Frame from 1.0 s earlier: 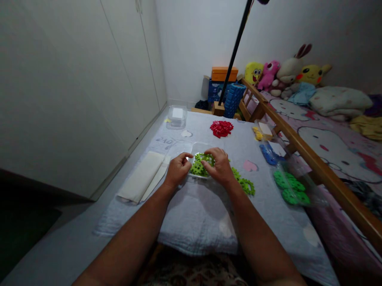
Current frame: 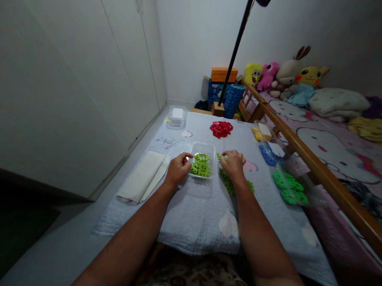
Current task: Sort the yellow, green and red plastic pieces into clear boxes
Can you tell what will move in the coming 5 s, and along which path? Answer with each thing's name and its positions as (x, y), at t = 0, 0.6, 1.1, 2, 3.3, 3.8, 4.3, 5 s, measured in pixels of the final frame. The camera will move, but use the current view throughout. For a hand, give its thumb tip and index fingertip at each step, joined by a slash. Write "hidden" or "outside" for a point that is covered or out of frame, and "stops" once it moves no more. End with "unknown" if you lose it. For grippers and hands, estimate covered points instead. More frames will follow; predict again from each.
lime green plastic piece: (221, 157) (223, 152) (204, 158) stops
lime green plastic piece: hidden hidden hidden (238, 186) (231, 179) (233, 174) (234, 174) (229, 162)
right hand: (223, 157)/(222, 155) (222, 157)/(222, 152) (204, 159)/(202, 156) (227, 171)/(226, 164) (223, 183)/(230, 164) (230, 168)/(233, 156) (236, 180)/(234, 165) (225, 168)/(224, 154)

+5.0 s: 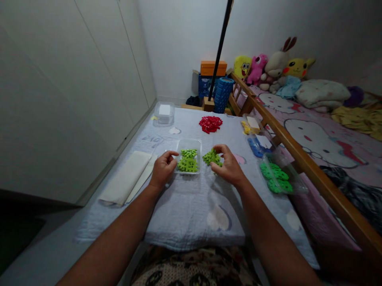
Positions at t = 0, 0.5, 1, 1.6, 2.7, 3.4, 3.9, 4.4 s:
lime green plastic piece: (214, 156) (189, 150) (189, 152) (189, 152) (189, 152) (189, 152) (189, 152) hidden
lime green plastic piece: (210, 160) (210, 160) (210, 160) hidden (211, 158) (210, 157) (199, 145) (187, 151)
right hand: (212, 163)/(210, 149) (192, 154)/(190, 143) (207, 152)/(204, 143) (199, 152)/(197, 150) (216, 162)/(215, 155) (215, 160)/(215, 156) (205, 153)/(203, 148) (194, 153)/(190, 147)

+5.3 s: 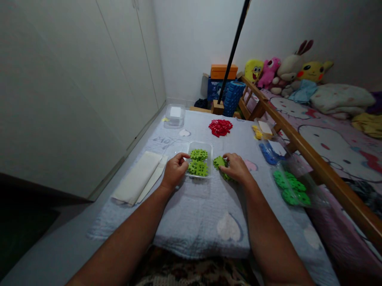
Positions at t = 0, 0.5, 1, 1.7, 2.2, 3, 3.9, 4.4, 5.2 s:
lime green plastic piece: (220, 163) (206, 153) (196, 164) stops
lime green plastic piece: hidden (218, 161) (219, 162) (219, 162) (222, 157) (222, 160) (200, 154) (200, 154) hidden
lime green plastic piece: hidden hidden hidden hidden hidden hidden (228, 173) (230, 173) (203, 152)
left hand: (186, 163)/(189, 159) (186, 163)/(188, 156) (187, 161)/(189, 157) (187, 161)/(189, 158) (187, 161)/(189, 158) (187, 161)/(190, 159) (187, 161)/(190, 159) (187, 161)/(190, 159) (187, 161)/(186, 152)
right hand: (221, 166)/(222, 159) (210, 161)/(209, 155) (199, 169)/(197, 162) (215, 167)/(219, 156) (222, 160)/(218, 157) (221, 163)/(222, 156) (216, 155)/(215, 148) (235, 181)/(232, 169) (205, 158)/(205, 149)

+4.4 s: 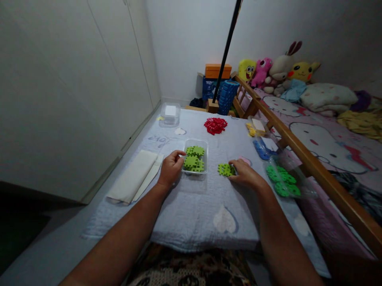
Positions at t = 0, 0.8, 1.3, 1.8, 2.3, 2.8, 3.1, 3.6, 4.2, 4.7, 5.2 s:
clear plastic lid: (171, 149) (171, 149) (171, 149) (171, 149) (171, 149) (171, 149) (171, 149) (173, 150) (174, 150) (173, 149) (202, 144)
lime green plastic piece: (225, 169) (199, 149) (194, 150) (196, 149) (196, 149) (196, 149) (196, 149) (196, 149) (196, 149) (196, 149) hidden
lime green plastic piece: (225, 172) (225, 172) (224, 170) (223, 168) (220, 161) (201, 159) (200, 160) (199, 162) (199, 162) (199, 162) hidden
left hand: (183, 158)/(186, 157) (183, 158)/(182, 150) (183, 158)/(183, 151) (183, 158)/(183, 151) (183, 158)/(182, 150) (187, 157)/(188, 151) (187, 156)/(187, 151) (176, 160)/(176, 156) (178, 163)/(178, 164) (177, 155)/(177, 155) (200, 168)/(198, 170)
right hand: (230, 177)/(227, 165) (201, 155)/(200, 146) (195, 152)/(195, 145) (223, 175)/(221, 162) (219, 167)/(219, 159) (201, 166)/(202, 154) (202, 165)/(202, 152) (214, 155)/(213, 152) (212, 159)/(209, 158) (214, 156)/(212, 156) (208, 153)/(218, 141)

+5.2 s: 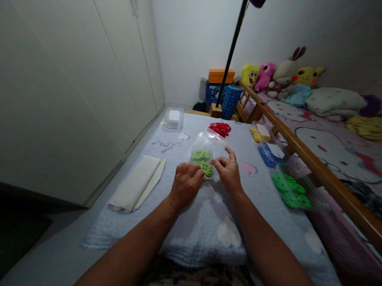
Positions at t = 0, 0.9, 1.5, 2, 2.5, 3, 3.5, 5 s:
clear plastic box: (203, 163) (203, 161) (202, 162) (202, 162) (202, 161) (212, 156) (226, 153) (248, 141)
clear plastic lid: (207, 151) (203, 159) (202, 160) (202, 159) (201, 159) (212, 154) (227, 151) (249, 138)
left hand: (203, 175)/(202, 177) (190, 163)/(187, 157) (192, 165)/(189, 158) (192, 165)/(189, 158) (192, 164)/(189, 158) (191, 161)/(190, 157) (194, 165)/(192, 157) (194, 167)/(194, 161)
right hand: (212, 160)/(223, 148) (216, 158)/(216, 153) (209, 162)/(212, 154) (209, 166)/(215, 157) (209, 166)/(214, 159) (220, 160)/(225, 155) (222, 164)/(226, 156) (243, 146)/(243, 142)

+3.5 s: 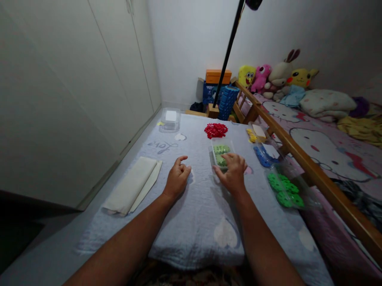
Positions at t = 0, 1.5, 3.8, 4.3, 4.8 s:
clear plastic box: (223, 154) (244, 141) stops
clear plastic lid: (223, 152) (245, 139) stops
right hand: (218, 164)/(223, 157) (239, 147)/(239, 142) unknown

